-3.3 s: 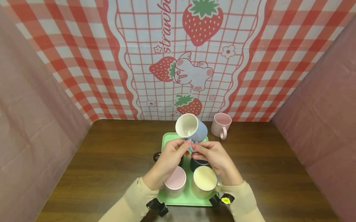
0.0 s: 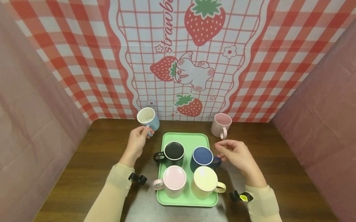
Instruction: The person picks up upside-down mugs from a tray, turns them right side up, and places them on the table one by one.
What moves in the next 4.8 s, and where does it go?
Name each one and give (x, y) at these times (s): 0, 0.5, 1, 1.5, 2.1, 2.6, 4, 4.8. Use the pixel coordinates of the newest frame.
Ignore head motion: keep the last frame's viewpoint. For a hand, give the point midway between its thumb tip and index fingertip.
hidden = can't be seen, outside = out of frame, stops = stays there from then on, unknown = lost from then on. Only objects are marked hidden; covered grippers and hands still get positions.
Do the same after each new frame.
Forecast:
right hand: (218, 146) (218, 151) (216, 157) (218, 158) (218, 160) stops

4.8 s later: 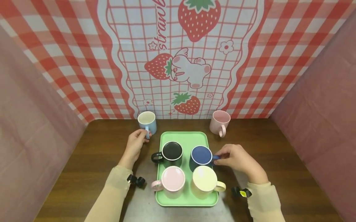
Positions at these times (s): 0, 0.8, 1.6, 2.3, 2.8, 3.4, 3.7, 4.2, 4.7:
dark blue mug: (201, 158) (200, 158) (200, 154) (205, 149) (208, 144) (203, 136) (204, 134) (201, 133) (197, 132)
right hand: (218, 160) (217, 159) (217, 153) (223, 146) (226, 139) (215, 141) (213, 140) (209, 143) (206, 146)

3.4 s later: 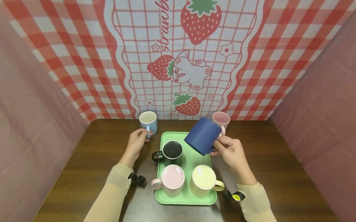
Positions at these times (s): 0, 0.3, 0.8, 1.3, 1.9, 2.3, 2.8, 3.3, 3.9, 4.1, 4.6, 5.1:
dark blue mug: (203, 136) (204, 134) (201, 133) (197, 132) (194, 131) (191, 132) (192, 131) stops
left hand: (153, 131) (152, 131) (148, 128) (157, 128) (172, 133) (182, 138) (191, 144) (196, 145) stops
right hand: (215, 141) (213, 140) (208, 142) (205, 145) (201, 146) (198, 147) (197, 146) (196, 147) stops

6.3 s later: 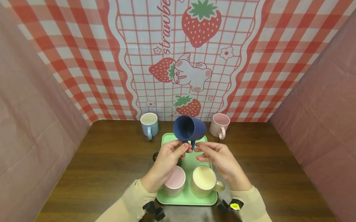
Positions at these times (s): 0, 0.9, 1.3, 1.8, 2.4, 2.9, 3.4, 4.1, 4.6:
dark blue mug: (190, 129) (185, 127) (179, 124) (158, 123) (141, 135) (141, 141) (141, 143) stops
left hand: (193, 145) (189, 143) (183, 140) (164, 138) (148, 148) (147, 152) stops
right hand: (201, 146) (217, 148) (220, 147) (220, 149) (214, 154) (212, 154) stops

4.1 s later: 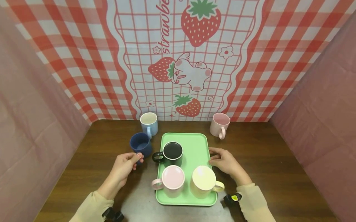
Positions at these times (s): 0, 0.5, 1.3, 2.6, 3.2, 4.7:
black mug: (172, 154) (172, 154) (172, 154) (172, 154) (174, 154) (177, 135)
left hand: (146, 155) (147, 155) (148, 156) (165, 155) (165, 157) (165, 138)

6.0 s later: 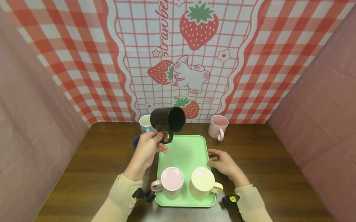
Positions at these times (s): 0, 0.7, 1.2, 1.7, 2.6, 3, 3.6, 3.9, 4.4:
black mug: (168, 120) (171, 122) (174, 123) (176, 124) (181, 129) (182, 129) (184, 128) (186, 128) (198, 126)
left hand: (169, 135) (175, 140) (179, 141) (183, 142) (186, 148) (188, 148) (190, 149) (188, 149) (180, 149)
right hand: (209, 156) (209, 156) (207, 145) (192, 139) (184, 148) (186, 148) (189, 147) (192, 145) (205, 142)

